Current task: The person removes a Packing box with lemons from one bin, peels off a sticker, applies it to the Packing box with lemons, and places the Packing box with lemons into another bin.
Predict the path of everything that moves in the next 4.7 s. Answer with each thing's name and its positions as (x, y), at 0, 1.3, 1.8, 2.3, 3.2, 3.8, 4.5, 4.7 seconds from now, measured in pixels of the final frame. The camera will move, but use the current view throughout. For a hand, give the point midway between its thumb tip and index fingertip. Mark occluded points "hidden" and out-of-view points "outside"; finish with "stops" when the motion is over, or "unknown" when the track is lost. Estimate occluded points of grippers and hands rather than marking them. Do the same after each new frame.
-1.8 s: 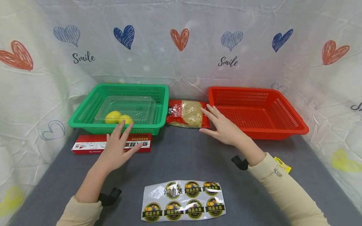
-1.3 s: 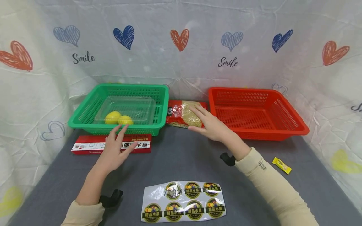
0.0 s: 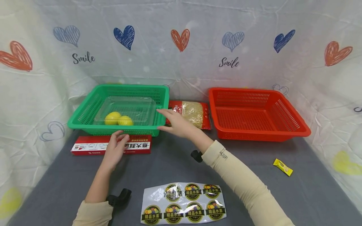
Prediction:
left hand: (124, 133) (117, 127) stops
right hand: (155, 119) (140, 111) (142, 111) (143, 111) (143, 110) (142, 111) (140, 109) (140, 107)

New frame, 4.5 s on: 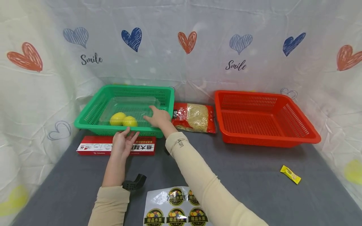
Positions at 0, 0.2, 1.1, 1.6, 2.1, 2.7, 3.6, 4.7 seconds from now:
clear plastic box with two lemons: (130, 112) (131, 111) (134, 110) (133, 108) (133, 107) (135, 103) (150, 111) (175, 126)
right hand: (145, 110) (145, 108) (147, 106) (148, 103) (152, 102) (157, 99) (180, 106) (207, 124)

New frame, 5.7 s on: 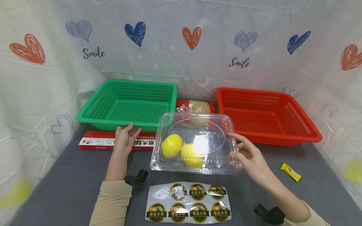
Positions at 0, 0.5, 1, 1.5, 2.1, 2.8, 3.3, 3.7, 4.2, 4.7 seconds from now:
clear plastic box with two lemons: (195, 143) (198, 152) (196, 157) (195, 156) (195, 152) (195, 150) stops
left hand: (129, 123) (128, 122) (129, 122) (128, 123) (128, 123) (128, 122) (128, 121) (127, 121) (133, 124) (139, 135)
right hand: (229, 144) (231, 154) (225, 159) (223, 157) (222, 154) (221, 152) (220, 151) (221, 150) (225, 152) (230, 156)

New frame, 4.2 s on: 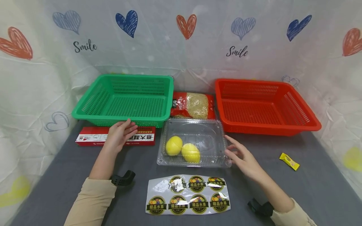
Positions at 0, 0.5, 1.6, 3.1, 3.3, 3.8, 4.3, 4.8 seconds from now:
left hand: (129, 119) (136, 131) (157, 174) (169, 179) (170, 185) stops
right hand: (224, 145) (229, 150) (205, 177) (179, 182) (178, 182) (176, 182) (175, 184) (179, 186)

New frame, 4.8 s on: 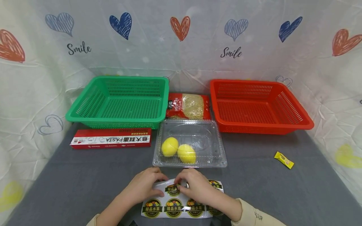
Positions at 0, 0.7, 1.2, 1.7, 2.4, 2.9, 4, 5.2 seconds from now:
round black and gold sticker: (174, 188) (179, 187) (186, 186) (191, 179) (189, 174) (189, 165) (189, 143) (188, 137)
white sheet of stickers: (183, 198) (185, 193) (187, 193) stops
left hand: (165, 189) (168, 184) (169, 183) (169, 182) (181, 171) (181, 163) (181, 145) (182, 138)
right hand: (175, 187) (179, 185) (187, 184) (195, 175) (193, 170) (192, 167) (193, 146) (191, 138)

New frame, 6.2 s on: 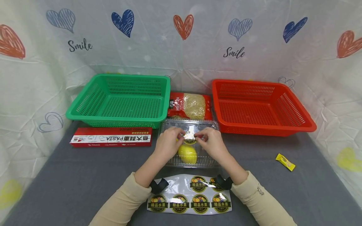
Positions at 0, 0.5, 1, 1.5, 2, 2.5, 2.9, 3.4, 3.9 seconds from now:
left hand: (183, 137) (183, 137) (183, 137) (183, 137) (182, 136) (175, 135) (167, 136) (165, 135) (164, 134)
right hand: (194, 138) (193, 137) (193, 135) (193, 133) (194, 132) (208, 131) (222, 128) (244, 128) (258, 132)

